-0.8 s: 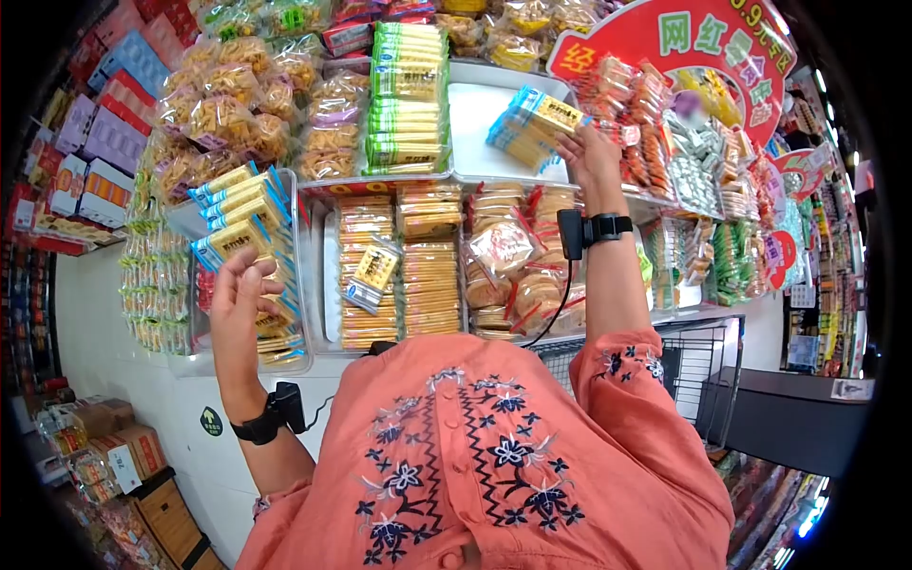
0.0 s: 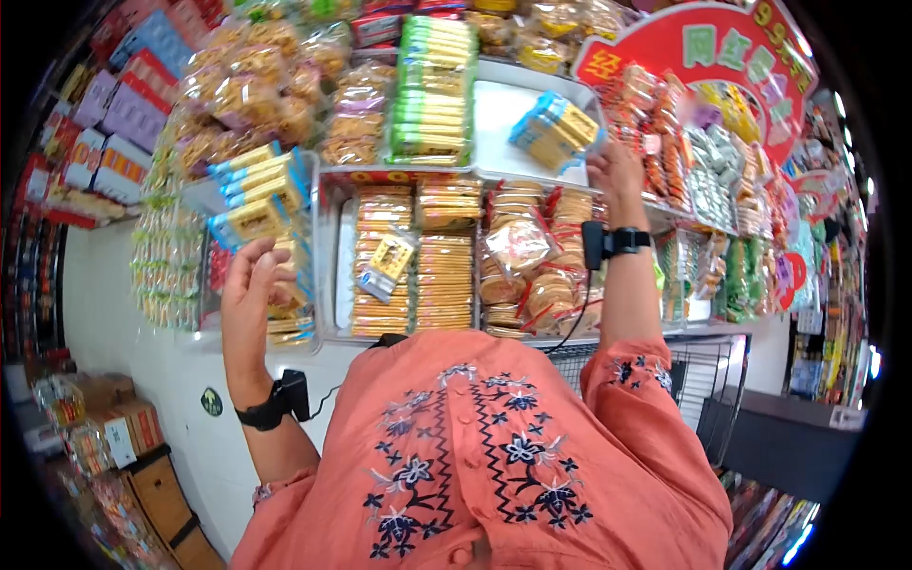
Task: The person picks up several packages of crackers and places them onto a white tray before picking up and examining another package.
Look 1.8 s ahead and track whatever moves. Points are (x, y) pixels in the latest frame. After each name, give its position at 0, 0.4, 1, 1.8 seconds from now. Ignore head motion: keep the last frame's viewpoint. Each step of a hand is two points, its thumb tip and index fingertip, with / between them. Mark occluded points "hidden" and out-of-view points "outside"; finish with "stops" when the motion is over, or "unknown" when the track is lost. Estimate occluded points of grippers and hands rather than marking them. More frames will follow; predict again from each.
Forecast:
blue-and-yellow soda cracker pack: (252, 221) (252, 221) (252, 232) (270, 244)
left hand: (268, 254)/(274, 239) (210, 242)/(205, 225) (225, 245)/(216, 221) (233, 257)/(246, 245)
right hand: (608, 141)/(605, 142) (590, 110)/(580, 100) (409, 177)/(402, 171) (307, 218)/(302, 222)

